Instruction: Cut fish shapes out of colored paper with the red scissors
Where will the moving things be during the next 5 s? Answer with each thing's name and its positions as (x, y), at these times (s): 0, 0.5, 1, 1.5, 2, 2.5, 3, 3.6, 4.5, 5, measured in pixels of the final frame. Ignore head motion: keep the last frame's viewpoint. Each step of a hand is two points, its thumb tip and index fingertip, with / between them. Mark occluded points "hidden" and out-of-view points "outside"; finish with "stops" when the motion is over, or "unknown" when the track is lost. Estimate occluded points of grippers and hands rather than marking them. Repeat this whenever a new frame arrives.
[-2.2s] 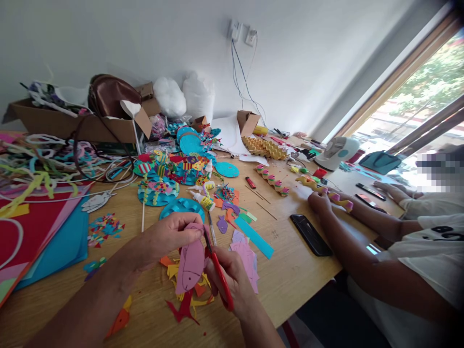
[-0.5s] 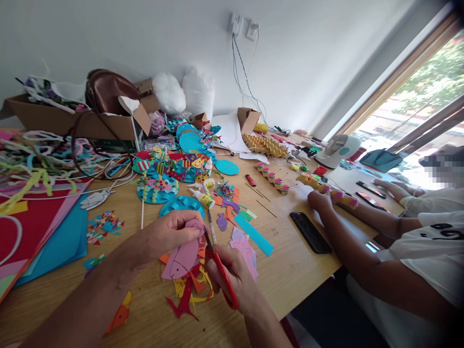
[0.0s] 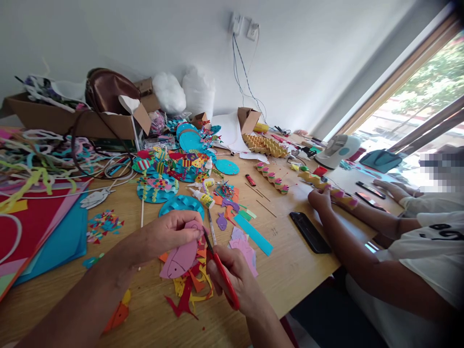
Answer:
red-handled scissors: (220, 268) (221, 272) (218, 234) (196, 240) (200, 247) (202, 248) (204, 248) (206, 252) (214, 253) (217, 259)
pink paper fish: (182, 255) (178, 250) (195, 194) (165, 200) (168, 203) (170, 204) (171, 204) (173, 204) (177, 201) (178, 223)
left hand: (205, 234)/(193, 241) (205, 235)/(187, 240) (196, 204)/(201, 194) (191, 200)/(187, 204) (192, 203)/(193, 203) (194, 204)/(193, 201) (196, 206)/(196, 205) (195, 209)/(197, 210) (188, 202)/(192, 201) (185, 221)/(191, 224)
right hand: (203, 259)/(220, 280) (203, 264)/(221, 281) (214, 217)/(207, 243) (188, 227)/(187, 250) (190, 233)/(194, 255) (190, 234)/(198, 255) (194, 234)/(200, 257) (190, 240)/(202, 261) (198, 243)/(213, 263) (200, 248)/(223, 267)

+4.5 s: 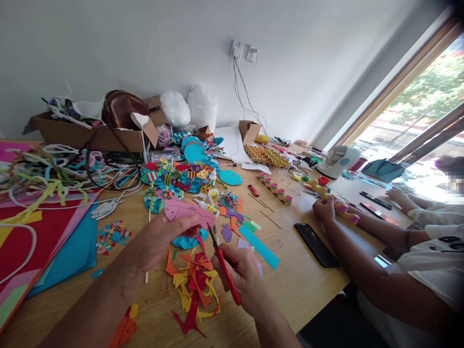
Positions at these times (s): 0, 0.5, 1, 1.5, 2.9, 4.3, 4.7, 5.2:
red-handled scissors: (223, 266) (227, 272) (228, 267) (225, 266) (229, 277) (226, 277) (228, 282) (233, 286)
pink paper fish: (188, 214) (190, 235) (195, 246) (199, 252) (206, 261) (196, 266) (191, 274) (187, 281)
left hand: (200, 214)/(202, 214) (196, 233)/(201, 236) (204, 236)/(200, 244) (211, 229)/(207, 240) (217, 233)/(209, 244) (214, 238)/(203, 248) (211, 245)/(198, 254) (209, 253)/(193, 259)
right hand: (208, 255)/(223, 276) (210, 260)/(232, 280) (214, 257)/(223, 278) (214, 253)/(213, 275) (214, 252)/(207, 276) (212, 261)/(218, 285) (211, 272)/(227, 294) (215, 280)/(238, 293)

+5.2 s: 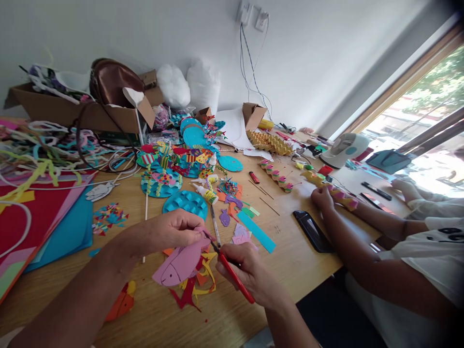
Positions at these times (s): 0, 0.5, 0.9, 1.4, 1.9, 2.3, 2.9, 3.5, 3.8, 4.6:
red-handled scissors: (228, 269) (234, 262) (233, 236) (210, 242) (214, 249) (221, 250) (223, 251) (224, 255) (224, 256) (225, 260)
pink paper fish: (181, 263) (190, 248) (215, 198) (187, 203) (186, 203) (190, 205) (192, 206) (194, 204) stops
left hand: (205, 237)/(188, 242) (206, 240)/(199, 240) (211, 206)/(211, 199) (208, 202)/(202, 208) (209, 205)/(206, 206) (212, 210)/(211, 212) (216, 213)/(214, 214) (211, 215)/(209, 219) stops
right hand: (210, 263)/(233, 275) (215, 255)/(233, 272) (229, 222)/(221, 244) (206, 225)/(199, 248) (207, 233)/(203, 257) (211, 233)/(209, 256) (210, 236)/(214, 258) (209, 240)/(217, 265) (210, 243)/(218, 266) (209, 250)/(217, 270)

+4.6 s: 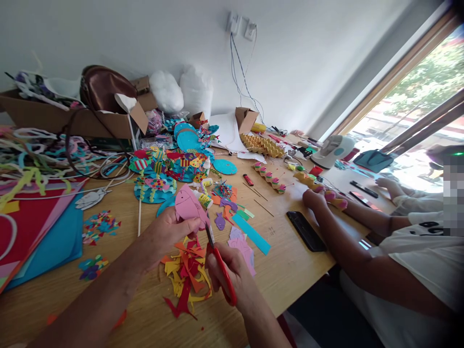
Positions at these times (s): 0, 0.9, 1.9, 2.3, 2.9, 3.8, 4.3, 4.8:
red-handled scissors: (220, 264) (220, 264) (220, 268) (219, 267) (220, 269) (210, 261) stops
left hand: (203, 221)/(205, 226) (204, 224)/(205, 230) (200, 227)/(200, 234) (200, 228)/(197, 239) (200, 228)/(195, 238) (197, 214)/(190, 225) (200, 214)/(194, 226) (202, 215)/(196, 228)
right hand: (203, 254)/(211, 275) (204, 255)/(212, 275) (203, 260)/(217, 279) (201, 262)/(217, 278) (202, 263)/(221, 280) (194, 253)/(206, 269) (194, 247)/(202, 267) (194, 245)/(205, 266)

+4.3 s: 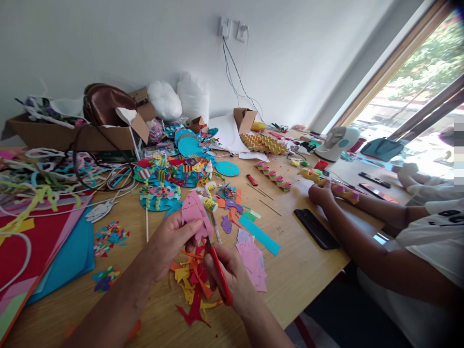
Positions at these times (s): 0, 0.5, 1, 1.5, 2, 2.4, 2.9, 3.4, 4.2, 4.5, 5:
red-handled scissors: (218, 269) (218, 269) (219, 269) (220, 269) (220, 269) (220, 269) (220, 269) (231, 276) (252, 232) (244, 232) (263, 244)
pink paper fish: (196, 215) (196, 214) (197, 214) (198, 217) (199, 221) (200, 222) (200, 223) (185, 211) (209, 241) (210, 255) (212, 234)
left hand: (205, 221)/(200, 233) (207, 221)/(201, 235) (208, 222)/(203, 237) (206, 222)/(202, 235) (207, 226)/(202, 241) (207, 224)/(203, 237) (207, 226)/(203, 238) (196, 211)/(193, 216) (211, 230)/(211, 218) (213, 247)/(216, 249) (210, 232)/(206, 236)
right hand: (201, 255)/(211, 274) (202, 252)/(214, 273) (204, 252)/(213, 274) (206, 252)/(215, 273) (207, 254)/(216, 275) (207, 256)/(216, 274) (208, 255)/(218, 275) (219, 260)/(226, 280) (225, 240)/(234, 233) (224, 242)/(230, 236) (246, 231)/(249, 248)

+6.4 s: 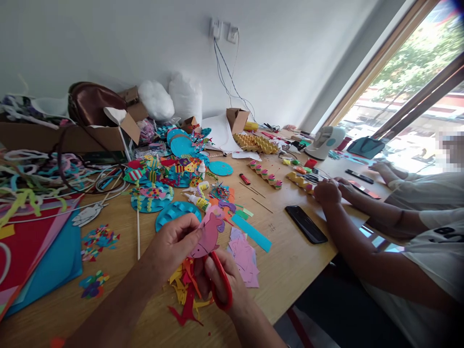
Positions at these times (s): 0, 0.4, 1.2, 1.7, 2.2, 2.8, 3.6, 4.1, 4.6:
red-handled scissors: (217, 276) (219, 277) (220, 276) (219, 278) (219, 285) (227, 286) (199, 229) (208, 208) (205, 253)
pink paper fish: (207, 236) (209, 237) (209, 237) (208, 240) (205, 250) (178, 231) (182, 259) (177, 215) (165, 215)
left hand: (208, 230)/(198, 243) (208, 230)/(198, 245) (206, 232)/(198, 245) (205, 230)/(194, 245) (205, 241)/(195, 252) (177, 222)/(175, 230) (185, 244)/(179, 243) (182, 209)/(182, 217) (175, 207)/(172, 214)
right hand: (206, 257)/(196, 280) (207, 259)/(195, 283) (206, 256)/(206, 285) (207, 259)/(207, 286) (206, 266)/(204, 288) (212, 272)/(218, 297) (184, 243)/(192, 237) (184, 212)/(194, 210) (187, 242)/(199, 260)

